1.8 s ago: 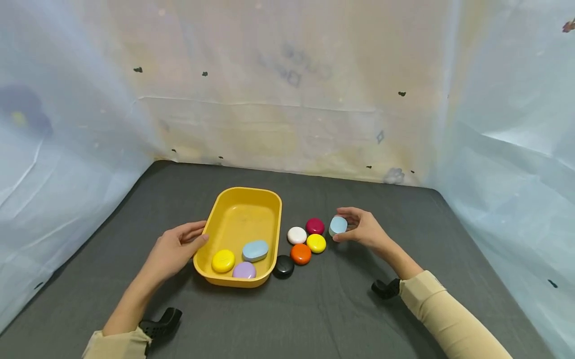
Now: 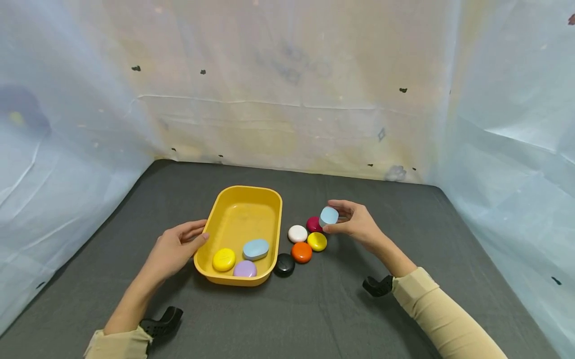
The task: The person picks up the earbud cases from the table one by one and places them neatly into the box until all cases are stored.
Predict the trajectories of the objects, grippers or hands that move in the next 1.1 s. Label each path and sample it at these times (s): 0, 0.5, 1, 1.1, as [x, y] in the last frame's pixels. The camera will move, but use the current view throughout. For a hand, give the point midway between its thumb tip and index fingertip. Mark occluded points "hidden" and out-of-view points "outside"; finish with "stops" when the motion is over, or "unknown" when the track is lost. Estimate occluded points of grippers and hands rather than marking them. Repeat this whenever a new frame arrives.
light blue oval earbud case: [329, 217] [321, 215] [310, 216] [306, 216]
right hand: [322, 216] [314, 216] [303, 216] [301, 216]

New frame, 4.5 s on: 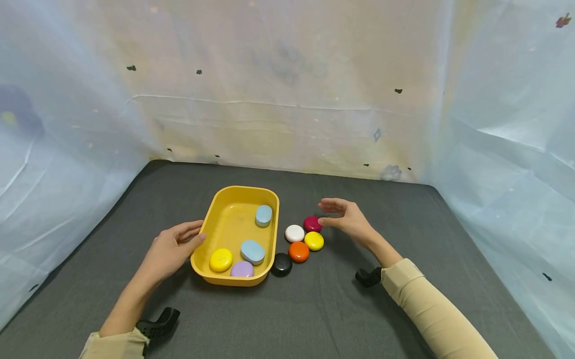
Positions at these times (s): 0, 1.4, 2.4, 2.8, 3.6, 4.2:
magenta round earbud case: [313, 224] [312, 224] [311, 221] [309, 216] [304, 202] hidden
right hand: [316, 211] [308, 218] [307, 219] [305, 215] [300, 202] unknown

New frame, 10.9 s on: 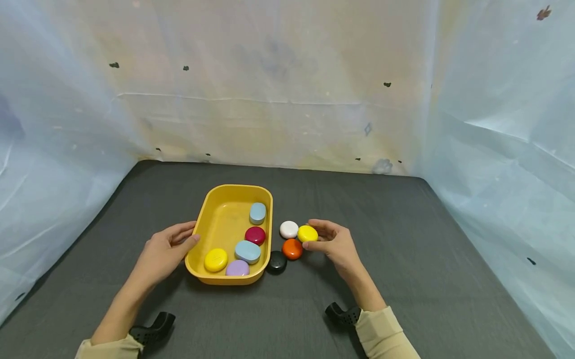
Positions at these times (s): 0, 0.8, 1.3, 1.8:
yellow round earbud case: [307, 234] [299, 222] [289, 215] hidden
right hand: [302, 235] [295, 222] [285, 216] unknown

